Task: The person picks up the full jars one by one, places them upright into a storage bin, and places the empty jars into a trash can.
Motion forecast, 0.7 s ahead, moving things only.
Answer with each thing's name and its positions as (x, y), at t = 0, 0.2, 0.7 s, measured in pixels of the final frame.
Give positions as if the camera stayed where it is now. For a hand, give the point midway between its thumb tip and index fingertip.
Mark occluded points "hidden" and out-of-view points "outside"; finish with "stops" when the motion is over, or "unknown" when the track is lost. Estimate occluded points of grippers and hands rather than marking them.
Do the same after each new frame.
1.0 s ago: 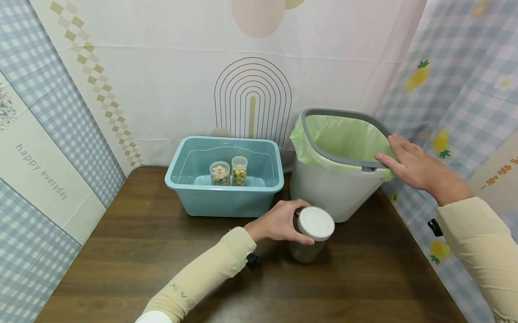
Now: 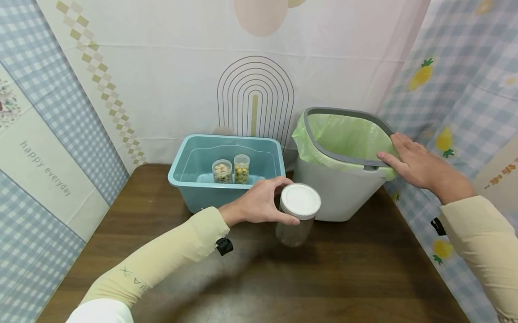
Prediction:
empty clear jar with white lid: (297, 214) (293, 208) (284, 177)
left hand: (299, 205) (294, 198) (283, 167)

